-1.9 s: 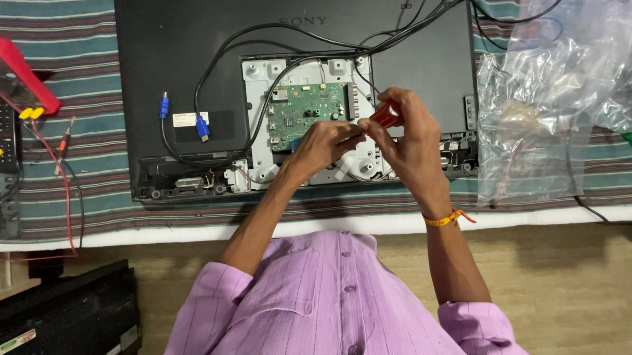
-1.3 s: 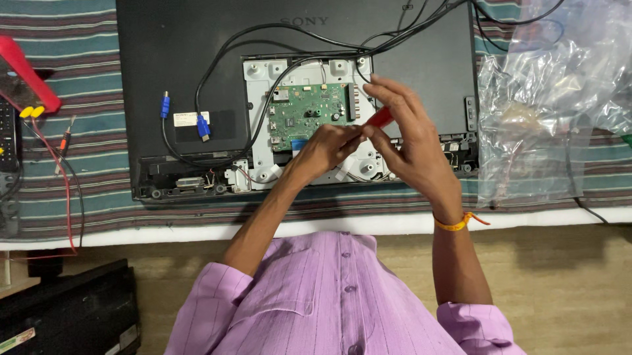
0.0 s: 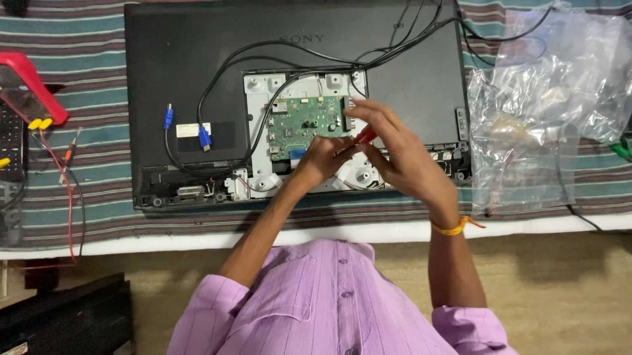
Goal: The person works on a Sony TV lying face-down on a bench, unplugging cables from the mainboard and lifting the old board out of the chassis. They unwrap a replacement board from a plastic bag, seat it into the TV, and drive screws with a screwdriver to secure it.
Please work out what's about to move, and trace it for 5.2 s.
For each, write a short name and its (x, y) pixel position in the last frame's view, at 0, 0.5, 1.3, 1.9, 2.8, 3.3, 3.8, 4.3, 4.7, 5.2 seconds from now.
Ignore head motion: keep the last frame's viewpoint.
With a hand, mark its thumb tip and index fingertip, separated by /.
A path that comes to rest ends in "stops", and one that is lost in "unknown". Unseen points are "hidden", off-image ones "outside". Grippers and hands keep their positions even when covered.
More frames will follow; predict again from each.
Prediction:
red-handled screwdriver: (362, 138) (368, 131) (358, 139) (364, 141) (369, 150) (342, 134) (340, 135) (351, 135) stops
left hand: (360, 150)/(360, 145) (351, 147)/(352, 129) (298, 162)/(296, 155) (289, 158)/(286, 149) (288, 155)/(280, 143) (306, 169)/(303, 155) (301, 168)/(299, 156) (300, 167)/(299, 156) (299, 167)/(298, 157) (320, 165)/(321, 153)
right hand: (353, 147)/(350, 112) (358, 140)/(364, 99) (352, 141)/(364, 98) (358, 141)/(373, 93) (368, 136)/(389, 97) (358, 133)/(382, 97) (352, 137)/(372, 98) (351, 138)/(369, 95) (358, 138)/(373, 104) (350, 143)/(361, 119)

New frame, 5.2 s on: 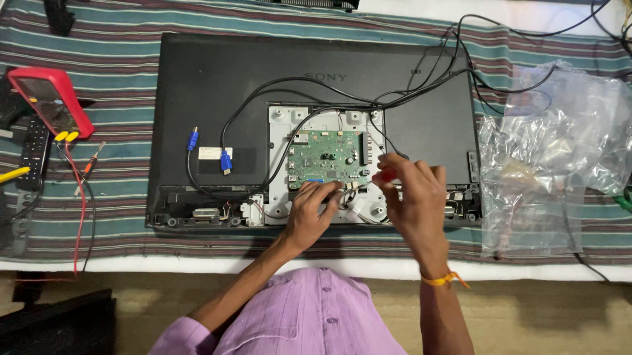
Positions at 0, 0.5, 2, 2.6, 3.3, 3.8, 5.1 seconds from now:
red-handled screwdriver: (380, 177) (359, 193) (131, 194) stops
left hand: (337, 197)/(339, 186) (347, 209)/(349, 197) (316, 213)/(310, 187) (314, 209)/(312, 189) (315, 206)/(311, 188) (314, 198)/(310, 191) (310, 191)/(305, 181)
right hand: (372, 179)/(384, 158) (359, 189)/(382, 157) (318, 203)/(320, 187) (319, 202)/(320, 191) (320, 201)/(320, 189) (321, 198)/(321, 192) (319, 191)/(326, 180)

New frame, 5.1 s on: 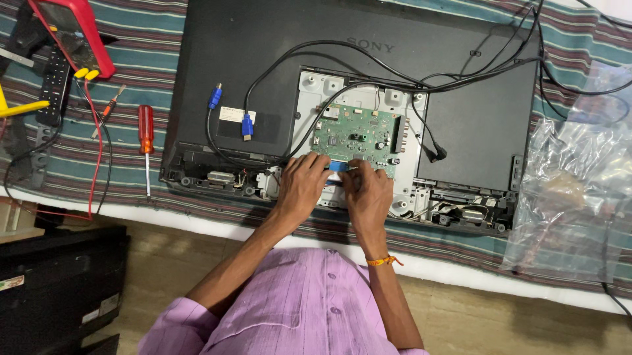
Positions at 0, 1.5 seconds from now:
right hand: (342, 172)/(351, 162) (406, 182)/(408, 176)

